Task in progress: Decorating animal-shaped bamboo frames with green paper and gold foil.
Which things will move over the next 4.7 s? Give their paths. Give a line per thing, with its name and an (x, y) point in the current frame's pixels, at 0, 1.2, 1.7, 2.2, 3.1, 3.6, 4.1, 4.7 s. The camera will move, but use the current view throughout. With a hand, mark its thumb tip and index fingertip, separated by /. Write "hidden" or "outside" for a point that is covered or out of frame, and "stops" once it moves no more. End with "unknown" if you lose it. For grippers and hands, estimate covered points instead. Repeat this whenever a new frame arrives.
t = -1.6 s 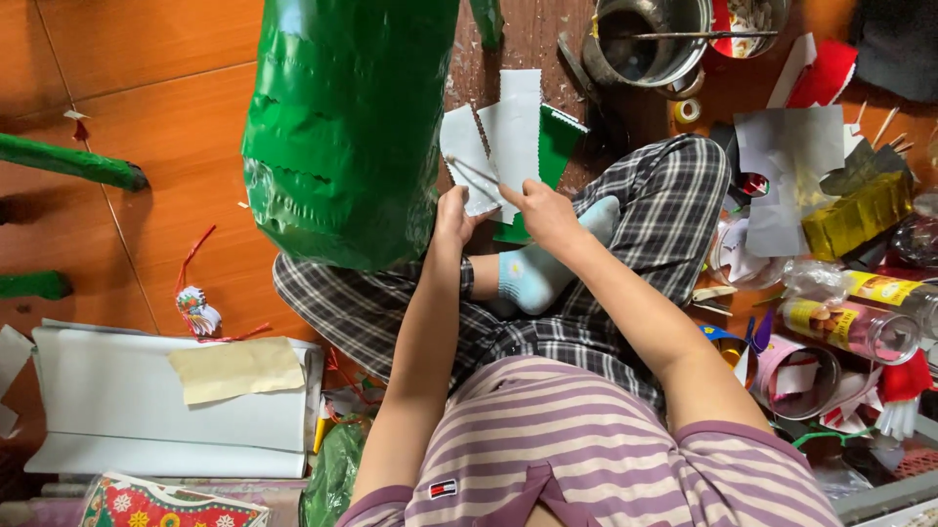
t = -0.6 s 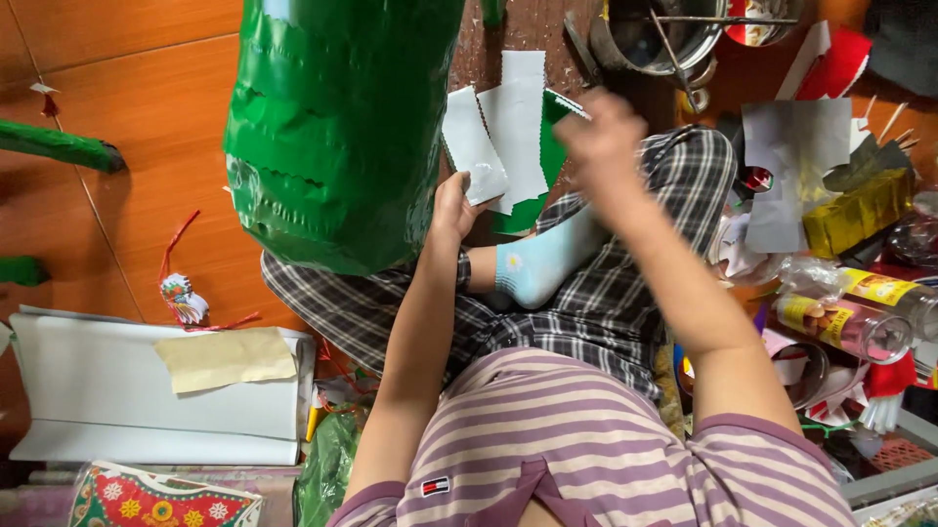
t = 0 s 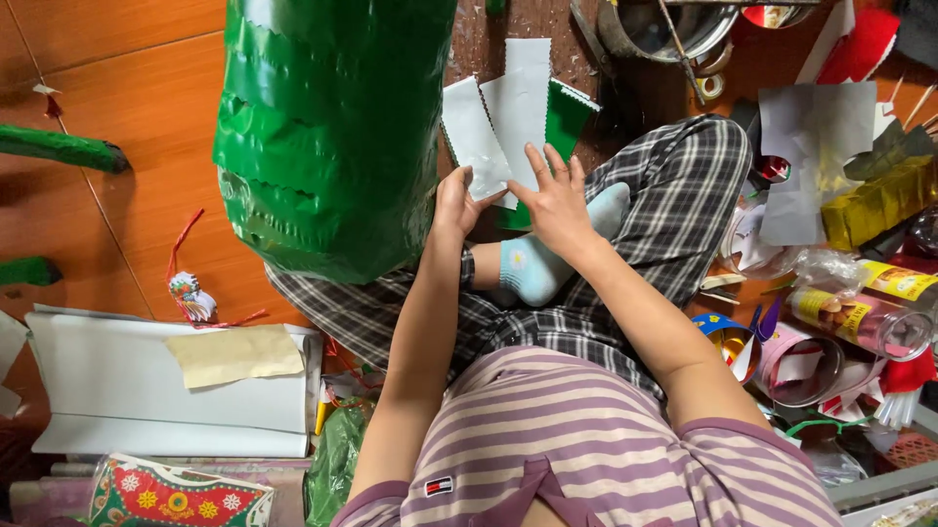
green paper strip with white back: (473, 138) (517, 234) (525, 78) outside outside hidden outside hidden
left hand: (474, 165)/(476, 167) (520, 235)/(483, 181) (376, 199)/(351, 169) unknown
right hand: (530, 198)/(510, 186) (566, 242)/(552, 245) outside/(696, 19) unknown

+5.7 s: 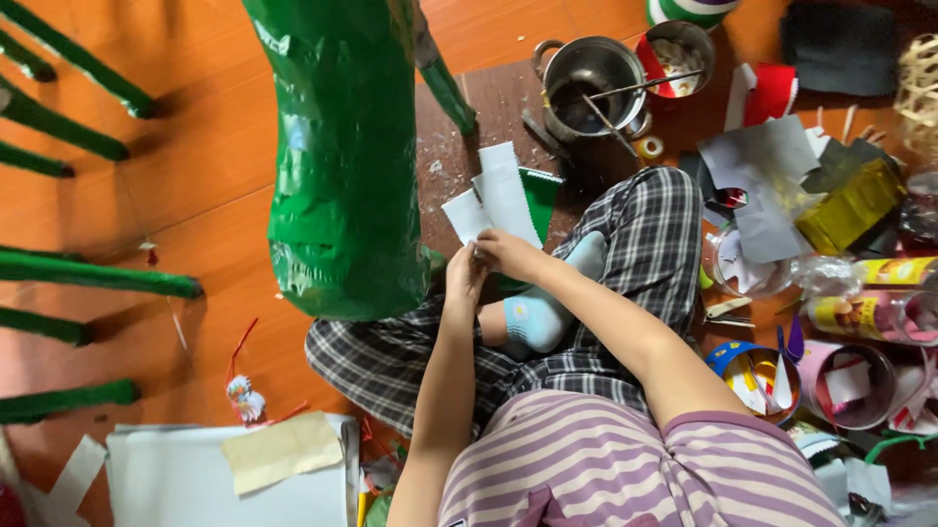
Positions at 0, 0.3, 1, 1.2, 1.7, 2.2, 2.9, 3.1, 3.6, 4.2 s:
thin glue stick: (613, 127) (613, 127) (562, 133) (552, 134) (536, 207) (464, 229) (501, 290) (497, 244) (469, 208) (531, 152)
green paper strip with white back: (467, 218) (477, 227) (457, 225) (459, 227) (459, 231) (486, 254) (474, 238) (466, 233) (455, 229) (452, 231)
left hand: (472, 238)/(475, 241) (471, 242)/(471, 235) (451, 236)/(445, 229) (467, 243)/(448, 232) (463, 249)/(448, 238) (469, 247)/(465, 242) (461, 246)/(468, 242) (463, 245)/(471, 242) (459, 247)/(460, 248) (456, 246)/(458, 245)
right hand: (478, 262)/(473, 250) (536, 185)/(539, 188) (577, 161)/(577, 148) (568, 177)/(559, 171) (549, 222)/(539, 218) (492, 251)/(472, 238) (543, 314)/(522, 295) (545, 282)/(525, 259) (509, 239)/(487, 221) (554, 185)/(544, 161)

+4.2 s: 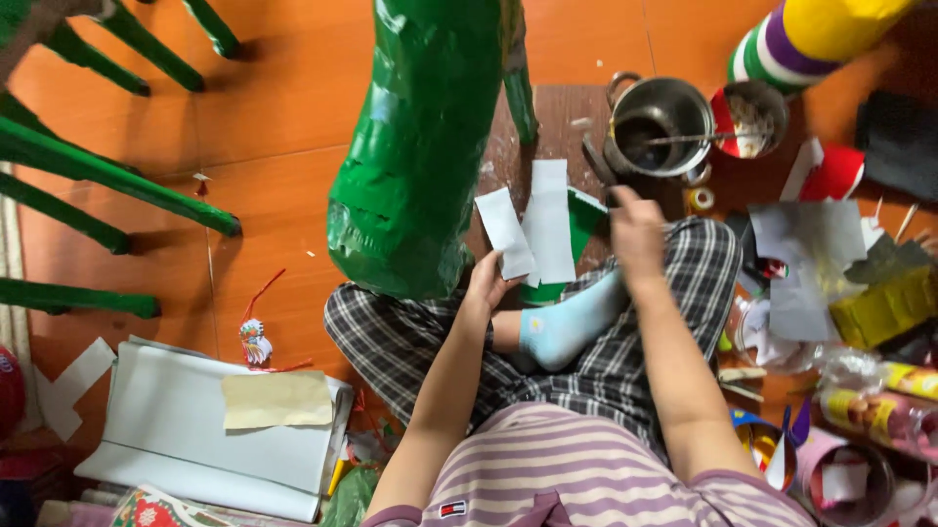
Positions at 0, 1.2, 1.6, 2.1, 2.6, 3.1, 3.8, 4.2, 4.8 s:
thin glue stick: (604, 176) hidden hidden (646, 160) (646, 160) (646, 160) (646, 160) (646, 160) (671, 135)
green paper strip with white back: (504, 233) (488, 167) outside outside outside outside hidden hidden hidden
green paper strip with white back: hidden hidden hidden hidden hidden hidden (526, 246) (526, 246) (552, 217)
left hand: (506, 248)/(506, 247) (407, 190)/(399, 169) outside outside outside outside outside (553, 251)/(531, 240) (532, 246)/(527, 239)
right hand: (618, 212)/(614, 188) (560, 167)/(562, 166) outside outside outside outside outside (635, 178)/(639, 168) (677, 154)/(671, 157)

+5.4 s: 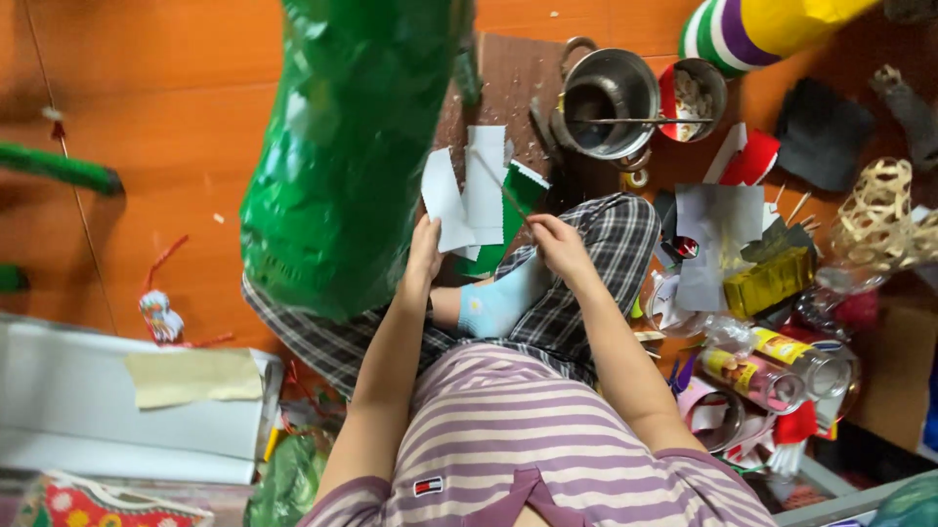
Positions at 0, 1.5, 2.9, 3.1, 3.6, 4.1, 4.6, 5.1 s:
thin glue stick: (501, 186) (461, 195) hidden (583, 138) (598, 156) stops
green paper strip with white back: (444, 199) (442, 209) (438, 202) (443, 204) (478, 197) (381, 86) outside outside
left hand: (440, 217)/(437, 209) (428, 222)/(445, 220) (431, 220)/(435, 221) (438, 215)/(446, 212) (453, 195)/(448, 181) (233, 133)/(220, 119) outside outside
right hand: (535, 227)/(528, 216) (496, 242)/(477, 215) (522, 213)/(509, 189) (594, 188)/(591, 166) (492, 197)/(492, 193) (494, 78)/(499, 71) outside outside

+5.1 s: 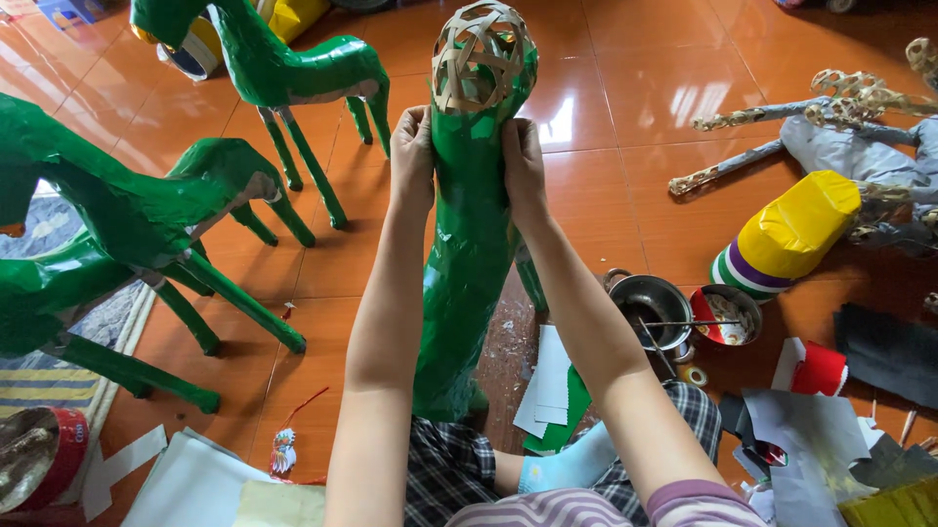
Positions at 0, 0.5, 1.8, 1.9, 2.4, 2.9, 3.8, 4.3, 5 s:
thin glue stick: (657, 348) (657, 348) (657, 348) (657, 348) (657, 348) (657, 348) (644, 334) (545, 365) (539, 409)
green paper strip with white back: (553, 367) (553, 367) (553, 367) (553, 367) (557, 356) (544, 381) (534, 381) (529, 386) (529, 392)
left hand: (429, 105)/(438, 115) (427, 116)/(422, 92) (404, 229)/(399, 201) (487, 308)/(490, 291) (521, 399)/(527, 400) (537, 409)/(537, 399) (533, 415)/(530, 397) (532, 393)/(516, 396) (514, 393)/(518, 393)
right hand: (512, 119)/(507, 132) (511, 133)/(508, 123) (563, 271)/(569, 259) (547, 375)/(550, 364) (557, 383)/(560, 383) (577, 396)/(584, 381) (674, 374)/(666, 371) (579, 398)/(567, 381) (578, 452)/(572, 440)

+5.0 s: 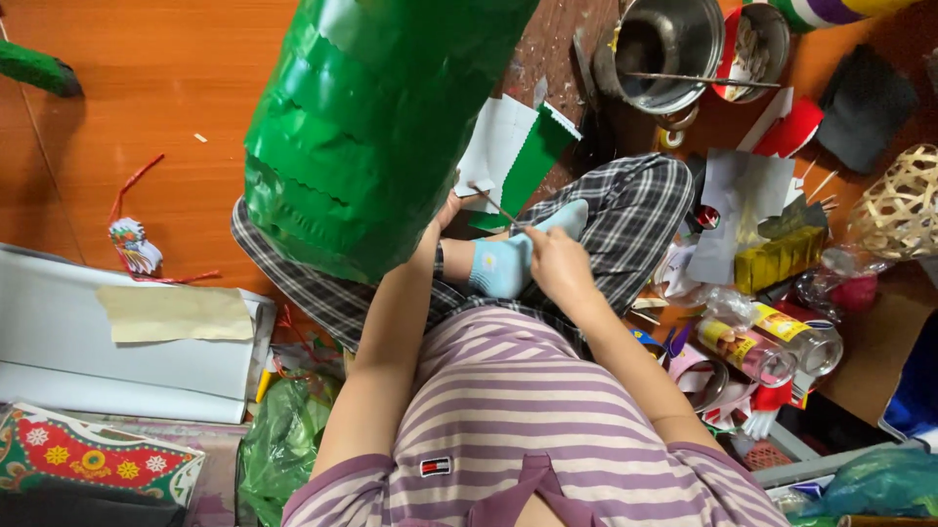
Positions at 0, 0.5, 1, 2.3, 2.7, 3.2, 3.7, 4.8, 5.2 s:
thin glue stick: (495, 206) (509, 239) (484, 134) (674, 87) (721, 145) hidden hidden hidden hidden
green paper strip with white back: (472, 164) (475, 164) (474, 157) (492, 155) (563, 200) (617, 261) hidden hidden hidden
left hand: (450, 162)/(453, 158) (448, 169)/(455, 168) (467, 175)/(469, 174) (479, 170)/(482, 172) (514, 163)/(531, 180) (489, 204)/(511, 177) unknown
right hand: (534, 250)/(526, 232) (546, 273)/(526, 250) (516, 180)/(496, 155) (666, 157)/(667, 127) (564, 191)/(562, 186) (554, 197)/(545, 136) unknown

